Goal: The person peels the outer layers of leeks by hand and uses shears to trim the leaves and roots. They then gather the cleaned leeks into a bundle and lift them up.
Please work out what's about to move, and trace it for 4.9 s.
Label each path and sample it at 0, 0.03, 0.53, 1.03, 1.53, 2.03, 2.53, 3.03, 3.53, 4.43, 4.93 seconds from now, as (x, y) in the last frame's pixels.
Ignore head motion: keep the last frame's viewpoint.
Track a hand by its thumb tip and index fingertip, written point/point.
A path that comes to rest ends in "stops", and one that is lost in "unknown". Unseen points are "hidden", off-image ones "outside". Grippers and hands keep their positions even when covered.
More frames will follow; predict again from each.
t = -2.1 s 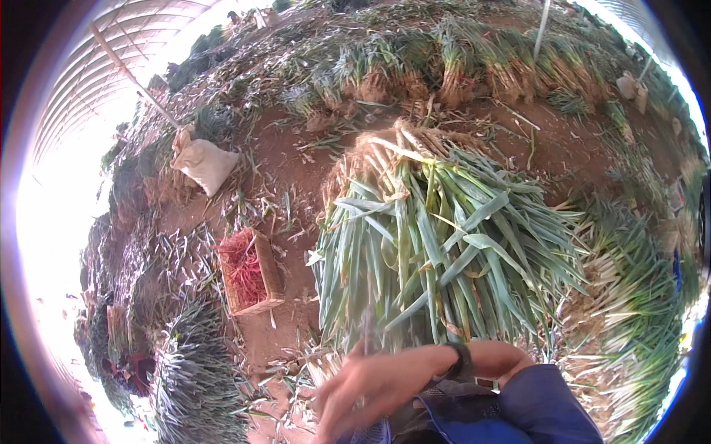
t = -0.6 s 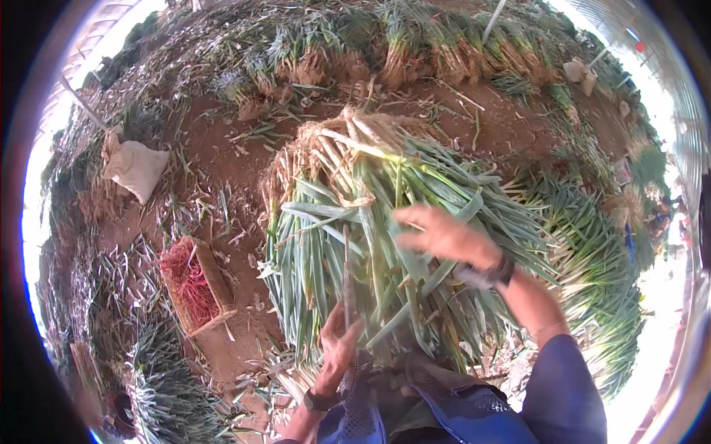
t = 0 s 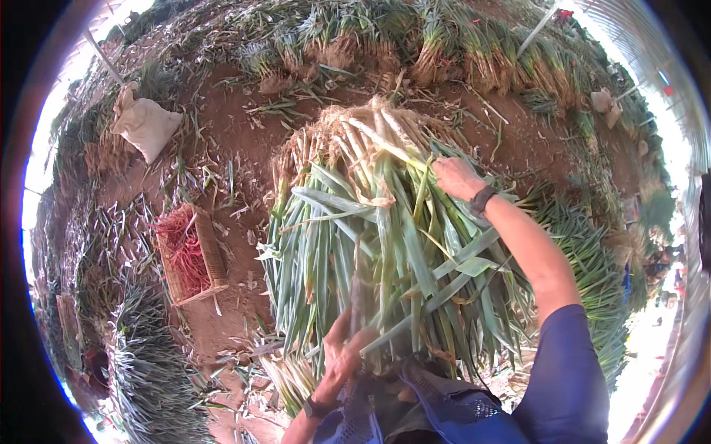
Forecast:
metal air gun with thin nozzle: (359, 297) (363, 295) (343, 289) (363, 284) (383, 304) (388, 265) (403, 241) (364, 300) (355, 311) (339, 267) (331, 279)
leek: (422, 166) (428, 168) (415, 214) (409, 220) (406, 233) (423, 241) (445, 244) (413, 303) (385, 305) (379, 295) (364, 287)
left hand: (368, 330)/(357, 307) (366, 330)/(354, 305) (348, 320)/(334, 294) (366, 320)/(352, 293) (386, 338)/(373, 309) (393, 294)/(384, 273) (407, 267)/(398, 257) (371, 336)/(357, 310) (363, 343)/(344, 318) (350, 286)/(341, 275) (337, 309)/(327, 286)
right hand: (441, 172)/(439, 170) (441, 175)/(440, 171) (440, 220)/(449, 180) (410, 236)/(414, 221) (406, 254)/(417, 226) (420, 277)/(430, 240) (437, 273)/(444, 241) (413, 337)/(419, 299) (390, 335)/(394, 303) (389, 329)/(393, 297) (371, 319)/(383, 289)

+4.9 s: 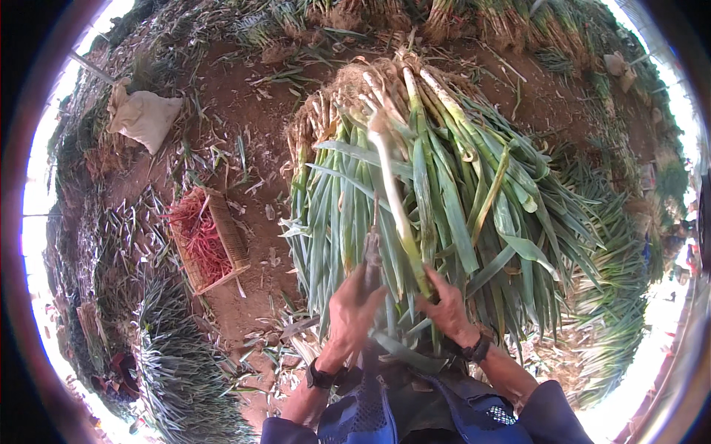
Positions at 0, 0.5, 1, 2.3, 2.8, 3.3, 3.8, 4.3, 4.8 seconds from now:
metal air gun with thin nozzle: (372, 255) (360, 250) (401, 253) (429, 219) (436, 268) (438, 164) (424, 215) (407, 241) (406, 219)
leek: (416, 264) (387, 239) stops
leek: (419, 120) (419, 120) (430, 152) (454, 220) (454, 222) (456, 239) (431, 186) (434, 201) (453, 251)
left hand: (382, 289)/(367, 264) (374, 281)/(348, 254) (411, 288)/(386, 260) (441, 246)/(427, 234) (444, 302)/(430, 276) (447, 182)/(431, 178) (433, 236)/(423, 225) (414, 274)/(402, 248) (413, 247)/(406, 228)
right hand: (416, 295)/(426, 261) (416, 185)/(426, 152) (432, 180)/(445, 172) (460, 252)/(470, 245) (464, 254)/(473, 248) (466, 272)/(474, 263) (433, 238)/(446, 203) (422, 222)/(442, 176) (453, 295)/(464, 245)

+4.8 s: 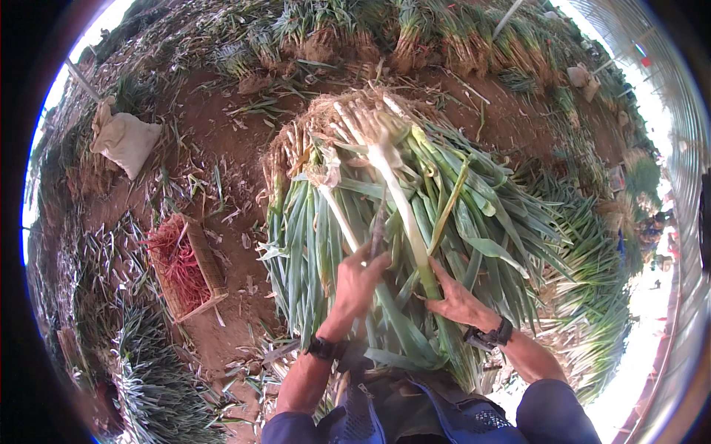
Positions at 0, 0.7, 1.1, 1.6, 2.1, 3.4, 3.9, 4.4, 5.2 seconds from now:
metal air gun with thin nozzle: (378, 233) (328, 218) hidden hidden hidden hidden (583, 294) (572, 274) (384, 296)
yellow air hose: hidden hidden hidden (401, 409) (401, 409) outside outside (347, 437) (415, 423)
leek: (423, 261) (394, 225) (365, 257) stops
left hand: (385, 256)/(378, 242) (338, 235)/(340, 233) (288, 254)/(286, 239) (359, 274)/(351, 243) (458, 297)/(464, 264) (560, 320)/(572, 288) (551, 323)/(557, 299) (548, 299)/(550, 277) (401, 315)/(382, 282)
right hand: (427, 301)/(434, 255) (395, 286)/(407, 236) (430, 367)/(429, 356) (385, 425)/(379, 426) (378, 409)/(371, 408) outside outside (329, 430)/(327, 428) (472, 399)/(474, 394)

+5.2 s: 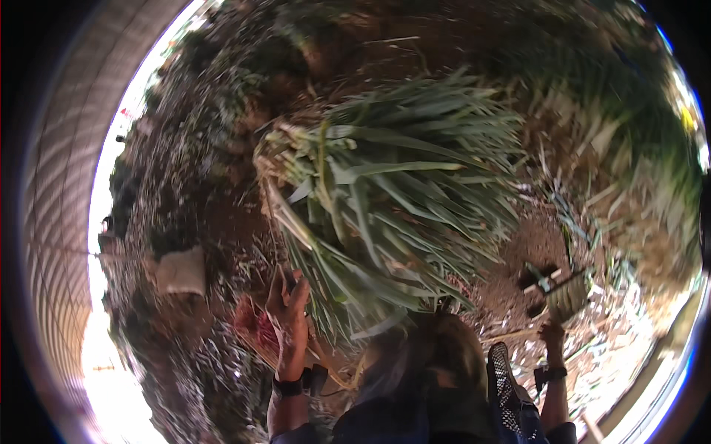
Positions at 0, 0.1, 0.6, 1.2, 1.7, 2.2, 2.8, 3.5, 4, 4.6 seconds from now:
metal air gun with thin nozzle: (283, 272) (266, 293) (312, 271) (331, 267) (356, 228) (350, 228) (323, 208) (290, 271) (297, 243) (357, 223)
yellow air hose: (333, 374) (319, 383) hidden hidden hidden (346, 353) (370, 335) (314, 327) (323, 311) (329, 326)
leek: hidden hidden (281, 146) (309, 145) (333, 179) (337, 191) (321, 178) (305, 263) (301, 254) (301, 254)
leek: hidden hidden hidden hidden hidden hidden (273, 160) (273, 160) (303, 159) (311, 171)
left hand: (298, 280)/(287, 263) (277, 304)/(265, 287) (326, 285)/(316, 273) (353, 275)/(332, 273) (379, 241)/(358, 234) (366, 237)/(356, 232) (333, 212)/(335, 211) (305, 282)/(296, 276) (314, 258)/(303, 250) (374, 240)/(360, 233)
right hand: (547, 322)/(548, 315) (543, 267)/(542, 260) (334, 155)/(326, 141) (323, 160)/(328, 142) (361, 190)/(354, 166) (368, 213)/(361, 181) (348, 189)/(341, 177) (326, 266)/(338, 256) (329, 167)/(333, 156) (375, 194)/(368, 192)

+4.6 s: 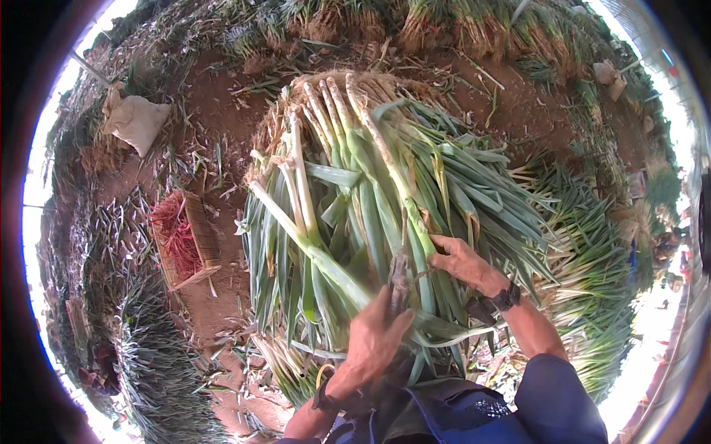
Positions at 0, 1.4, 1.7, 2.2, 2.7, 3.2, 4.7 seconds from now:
metal air gun with thin nozzle: (399, 277) (383, 194) (331, 232) (294, 254) (322, 263) (395, 262) (402, 199)
yellow air hose: (323, 372) (368, 381) (342, 390) (329, 345) (351, 359) (346, 379) (403, 377)
leek: (412, 211) (443, 203) (391, 216) (308, 246) (334, 242) stops
leek: hidden hidden hidden (393, 147) (392, 150) (413, 178) (447, 226)
left hand: (409, 312)/(392, 285) (393, 203)/(381, 209) (345, 247)/(340, 238) (308, 267)/(302, 257) (343, 281)/(323, 264) (413, 297)/(386, 271) (418, 210)/(408, 216)
right hand: (427, 256)/(417, 240) (443, 268)/(429, 248) (406, 289)/(390, 252) (339, 305)/(324, 276) (384, 165)/(395, 146) (416, 207)/(424, 165) (467, 272)/(458, 256)

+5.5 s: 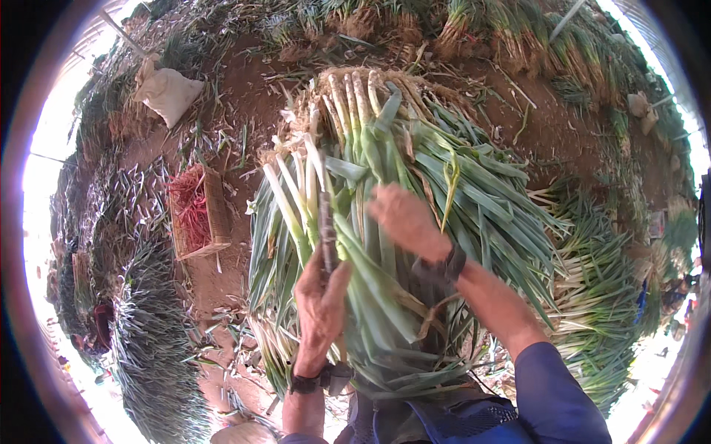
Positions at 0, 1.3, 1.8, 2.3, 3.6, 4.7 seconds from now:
metal air gun with thin nozzle: (328, 235) (415, 231) (421, 296) (396, 232) (342, 198) (335, 236)
yellow air hose: (341, 350) (391, 334) (347, 380) (381, 336) (354, 314) (329, 329)
leek: (372, 150) (437, 215) (443, 227) (438, 245) (362, 255) (349, 238)
leek: hidden (360, 144) (360, 144) (360, 144) (360, 144) (384, 150)
left hand: (331, 266)/(322, 249) (425, 258)/(414, 254) (428, 331)/(412, 299) (407, 255)/(395, 242) (349, 219)/(352, 210) (341, 260)/(341, 245)
right hand: (357, 213)/(364, 200) (445, 262)/(452, 225) (456, 272)/(458, 236) (458, 312)/(457, 274) (366, 286)/(364, 282) (399, 160)/(409, 156)

